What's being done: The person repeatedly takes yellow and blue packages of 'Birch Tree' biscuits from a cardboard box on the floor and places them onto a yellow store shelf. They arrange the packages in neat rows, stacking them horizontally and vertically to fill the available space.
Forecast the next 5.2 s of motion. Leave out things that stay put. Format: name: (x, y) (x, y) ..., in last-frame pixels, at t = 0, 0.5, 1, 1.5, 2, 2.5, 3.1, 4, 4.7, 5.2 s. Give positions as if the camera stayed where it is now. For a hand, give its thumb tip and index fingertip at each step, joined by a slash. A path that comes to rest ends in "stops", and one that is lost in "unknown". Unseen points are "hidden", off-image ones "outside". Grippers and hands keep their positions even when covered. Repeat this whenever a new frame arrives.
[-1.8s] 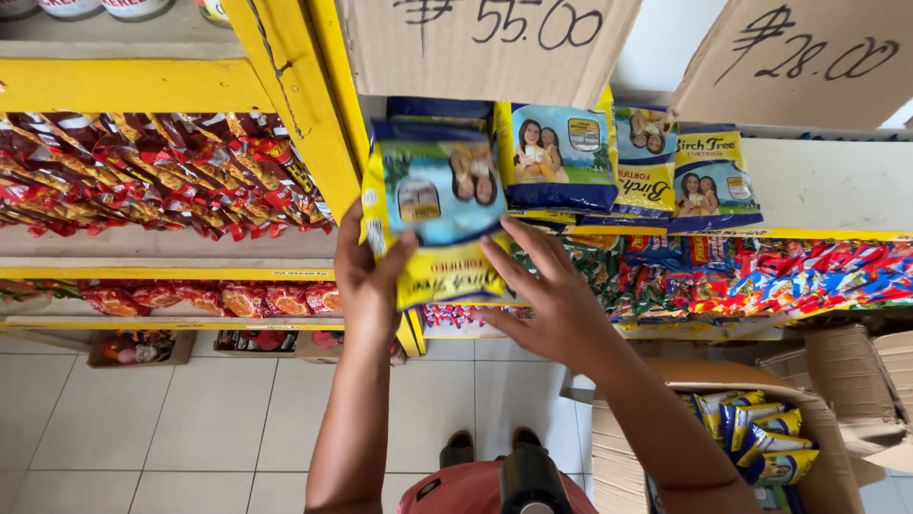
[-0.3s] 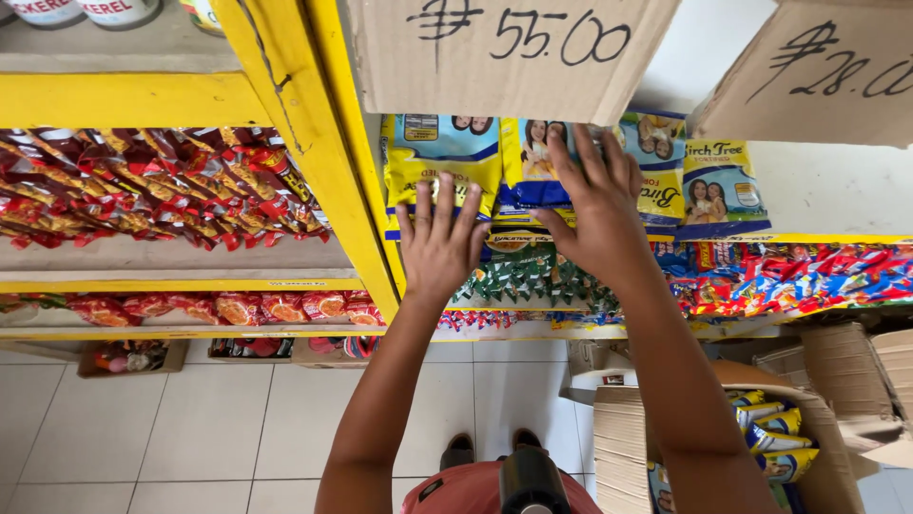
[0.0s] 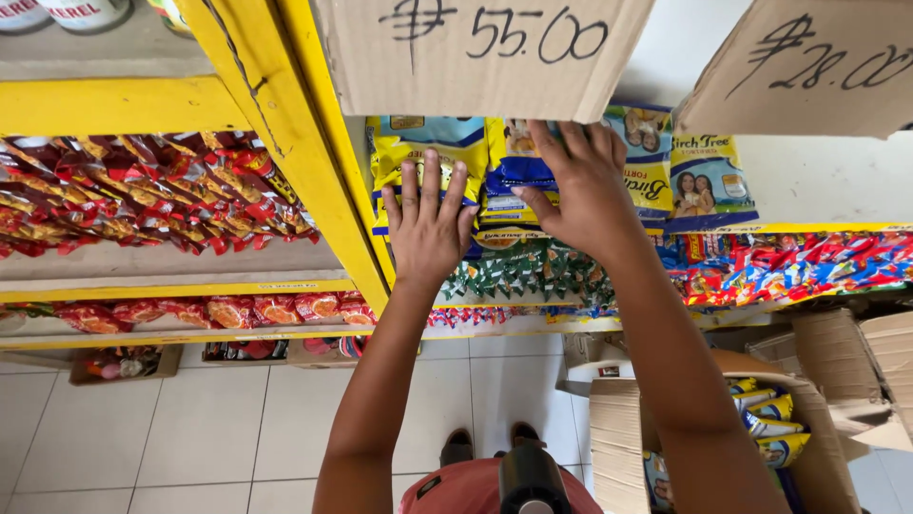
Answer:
yellow and blue Birch Tree packet bundle: hidden hidden hidden hidden (684, 458) (645, 467) (641, 465) (810, 443) (822, 456) (793, 447)
left hand: (473, 204)/(460, 163) (470, 225)/(438, 193) (527, 292)/(506, 276) (621, 324)/(625, 293) (622, 431)/(613, 413) (607, 469)/(604, 446) (622, 466)/(611, 451) (719, 440)/(722, 429) (763, 442)/(755, 393) (707, 426)/(702, 433)
right hand: (517, 195)/(533, 119) (539, 203)/(566, 115) (603, 251)/(656, 199) (681, 348)/(732, 320) (672, 455)/(692, 442) (649, 480)/(663, 479) (640, 479)/(641, 480) (842, 458)/(836, 455) (833, 458)/(838, 449) (897, 457)/(901, 436)

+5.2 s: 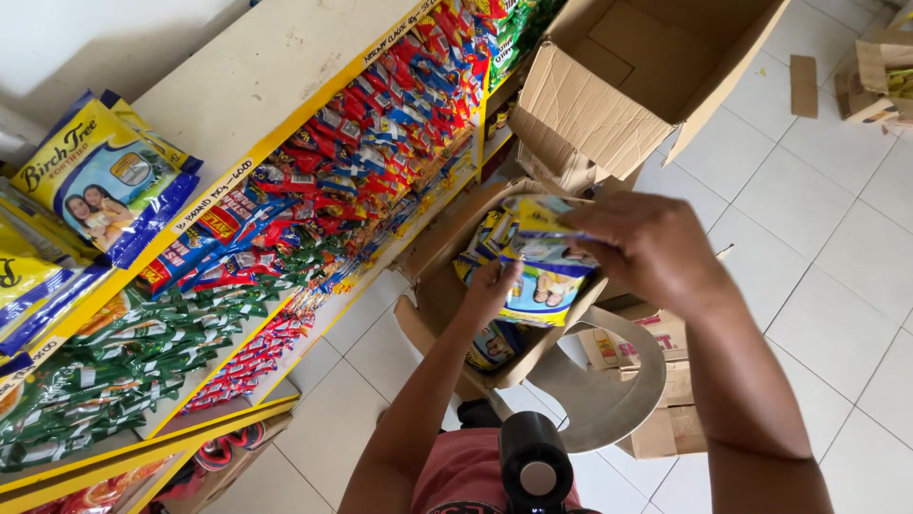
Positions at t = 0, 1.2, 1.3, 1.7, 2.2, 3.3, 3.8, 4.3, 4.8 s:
yellow and blue Birch Tree packet bundle: (545, 264) (520, 268) (524, 264) (542, 255) (536, 283) (533, 255) (445, 305) (377, 313) (226, 236)
left hand: (518, 267)/(523, 270) (496, 228)/(495, 224) (493, 220)/(496, 218) (473, 287)/(498, 321) (461, 262)/(506, 255) (482, 272)/(480, 257) (410, 300)/(438, 284) (332, 324)/(359, 298) (167, 279)/(203, 233)
right hand: (577, 242)/(564, 223) (535, 286)/(538, 244) (543, 278)/(539, 234) (560, 265)/(560, 235) (557, 283)/(549, 254) (558, 262)/(549, 248) (459, 296)/(460, 264) (451, 299)/(426, 265) (362, 191)/(318, 144)

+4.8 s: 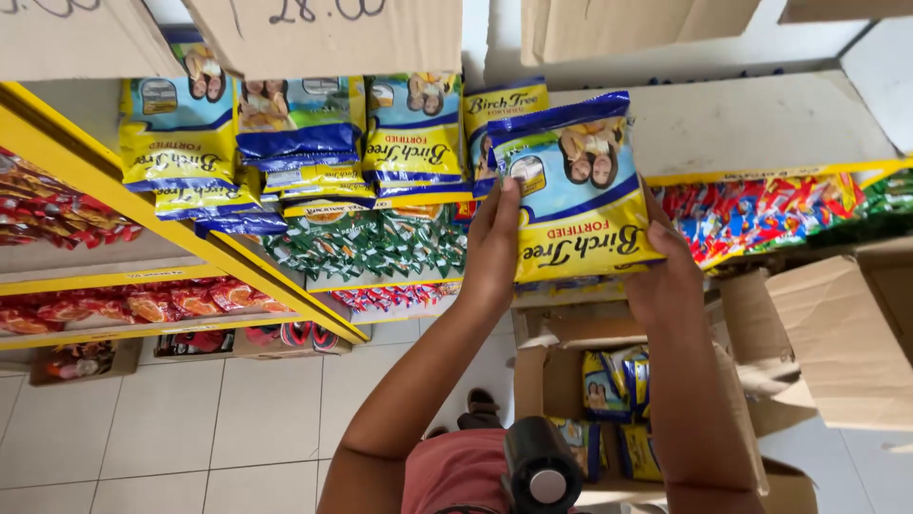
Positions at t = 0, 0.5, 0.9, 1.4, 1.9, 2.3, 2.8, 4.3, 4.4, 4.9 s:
yellow and blue Birch Tree packet bundle: (573, 190) (538, 134) (510, 128) (494, 119) (491, 120) (497, 109) (524, 109) stops
yellow and blue Birch Tree packet bundle: (576, 445) (576, 445) (576, 445) (576, 445) (576, 445) (576, 445) (576, 445) (551, 417) (552, 416) (589, 409)
left hand: (511, 186)/(520, 178) (475, 106)/(503, 110) (470, 93)/(424, 69) (495, 135)/(430, 91) (486, 123)/(452, 83) (467, 123)/(443, 87) (469, 151)/(433, 111) (526, 418)/(531, 388) (523, 414)/(531, 385) (571, 406)/(566, 368)
right hand: (655, 230)/(633, 184) (606, 134)/(579, 101) (567, 107)/(549, 108) (570, 96)/(541, 96) (554, 98)/(532, 96) (582, 108)/(565, 82) (642, 151)/(623, 129) (555, 427)/(570, 424) (552, 425)/(570, 422) (599, 421)/(603, 414)

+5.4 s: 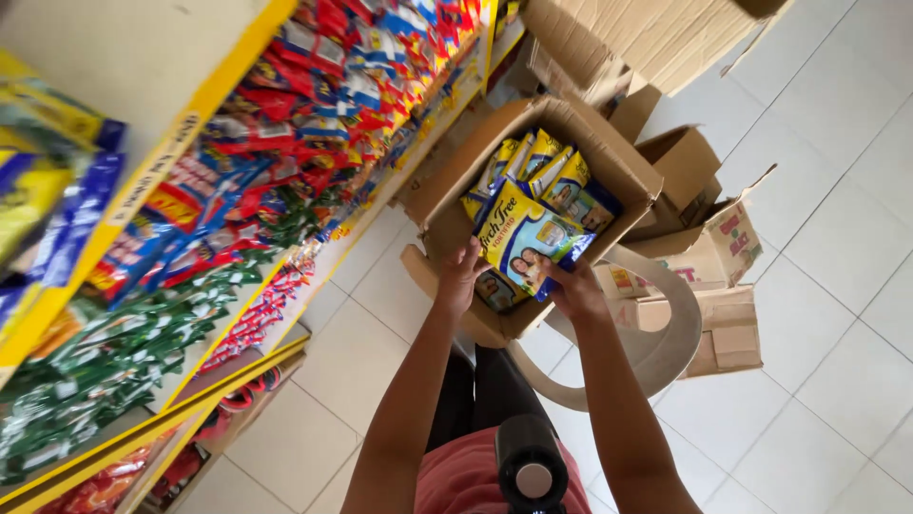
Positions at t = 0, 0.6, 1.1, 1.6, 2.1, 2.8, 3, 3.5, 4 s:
yellow and blue Birch Tree packet bundle: (528, 240) (533, 280) (479, 296) (378, 373) (284, 472) outside outside outside outside
left hand: (474, 243)/(488, 246) (478, 246)/(494, 239) (419, 266)/(431, 243) (338, 374)/(304, 339) (249, 464)/(197, 423) outside outside outside outside
right hand: (545, 263)/(547, 242) (571, 294)/(562, 256) (534, 276)/(534, 239) (436, 285)/(419, 263) (345, 342)/(333, 332) outside (277, 506)/outside (116, 422)/outside (54, 328)/outside

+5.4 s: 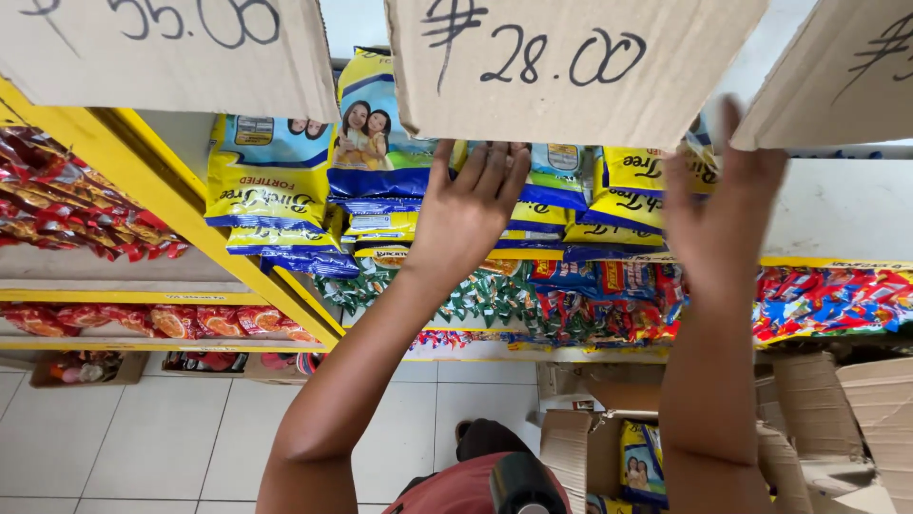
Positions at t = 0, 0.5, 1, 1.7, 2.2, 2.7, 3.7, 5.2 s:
yellow and blue Birch Tree packet bundle: (649, 171) (629, 168) (642, 170) (635, 176) (644, 134) stops
yellow and blue Birch Tree packet bundle: (539, 171) (532, 173) (532, 176) (520, 188) (521, 138) stops
yellow and blue Birch Tree packet bundle: outside outside outside outside outside outside (557, 507) (640, 390)
left hand: (506, 188)/(518, 150) (518, 191)/(541, 142) (518, 195)/(527, 140) (505, 211)/(510, 155) (536, 308)/(536, 265) (587, 420)/(593, 402) (535, 503)/(542, 472) (633, 394)/(630, 385)
right hand: (647, 164)/(685, 117) (630, 146)/(647, 126) (719, 147)/(686, 138) (711, 147)/(695, 141) (683, 277)/(716, 253) (661, 460)/(673, 449) outside (699, 453)/(670, 460)

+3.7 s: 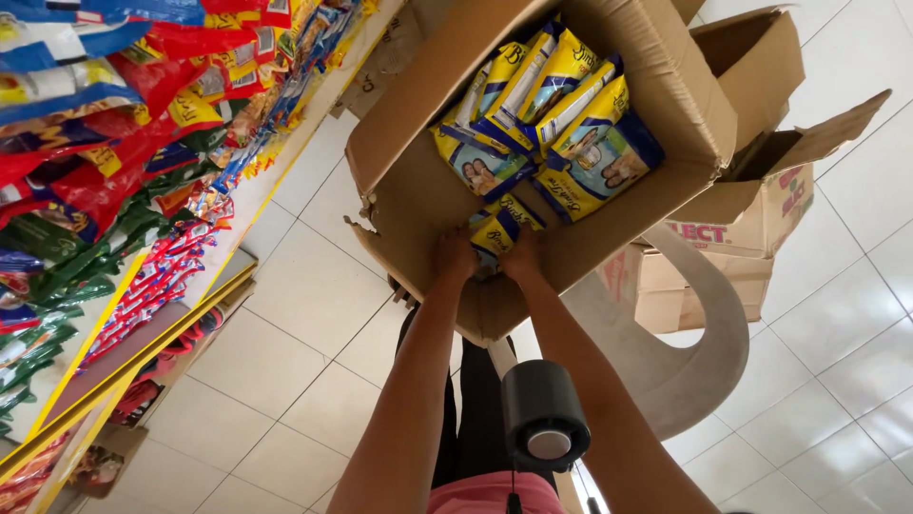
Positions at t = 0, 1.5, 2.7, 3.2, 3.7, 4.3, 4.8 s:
yellow and blue Birch Tree packet bundle: (499, 233) (255, 249) (123, 435) (157, 417) (116, 426) outside hidden
left hand: (475, 254)/(462, 222) (154, 370)/(172, 324) (89, 507)/(114, 426) (153, 463)/(152, 385) (109, 445)/(129, 391) outside unknown
right hand: (498, 253)/(523, 223) (470, 197)/(472, 207) (181, 284)/(162, 273) (145, 360)/(163, 300) (186, 441)/(113, 324) unknown

